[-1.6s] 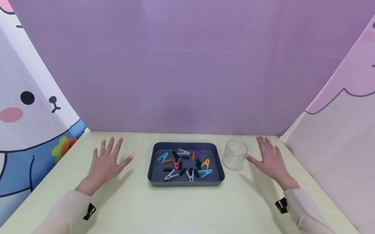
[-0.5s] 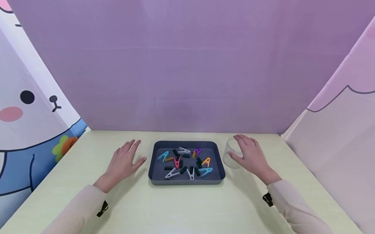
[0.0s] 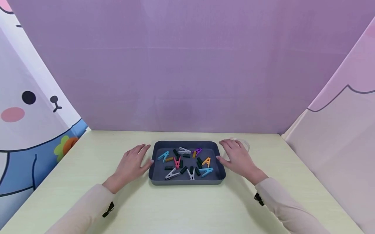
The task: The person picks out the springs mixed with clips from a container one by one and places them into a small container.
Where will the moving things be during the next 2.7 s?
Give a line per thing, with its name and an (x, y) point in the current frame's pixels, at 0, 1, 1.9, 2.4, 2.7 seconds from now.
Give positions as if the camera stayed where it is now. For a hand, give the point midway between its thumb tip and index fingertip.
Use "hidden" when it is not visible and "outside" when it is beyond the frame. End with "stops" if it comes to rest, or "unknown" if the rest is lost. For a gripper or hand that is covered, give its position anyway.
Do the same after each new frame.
left hand: (150, 153) (155, 159) stops
right hand: (218, 150) (204, 157) (200, 160) stops

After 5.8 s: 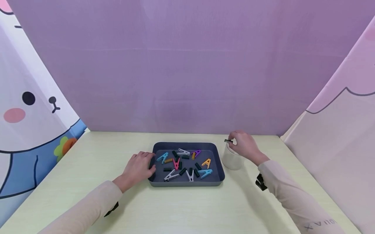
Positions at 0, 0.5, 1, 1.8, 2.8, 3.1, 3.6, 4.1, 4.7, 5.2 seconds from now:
dark green spring: hidden (232, 145) (233, 146) (238, 167) stops

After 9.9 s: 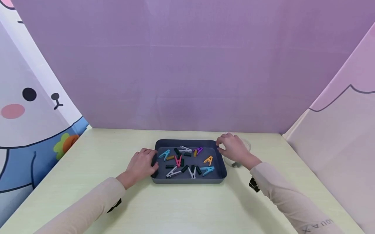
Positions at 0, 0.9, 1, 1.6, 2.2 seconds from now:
right hand: (217, 148) (200, 168) (198, 170) stops

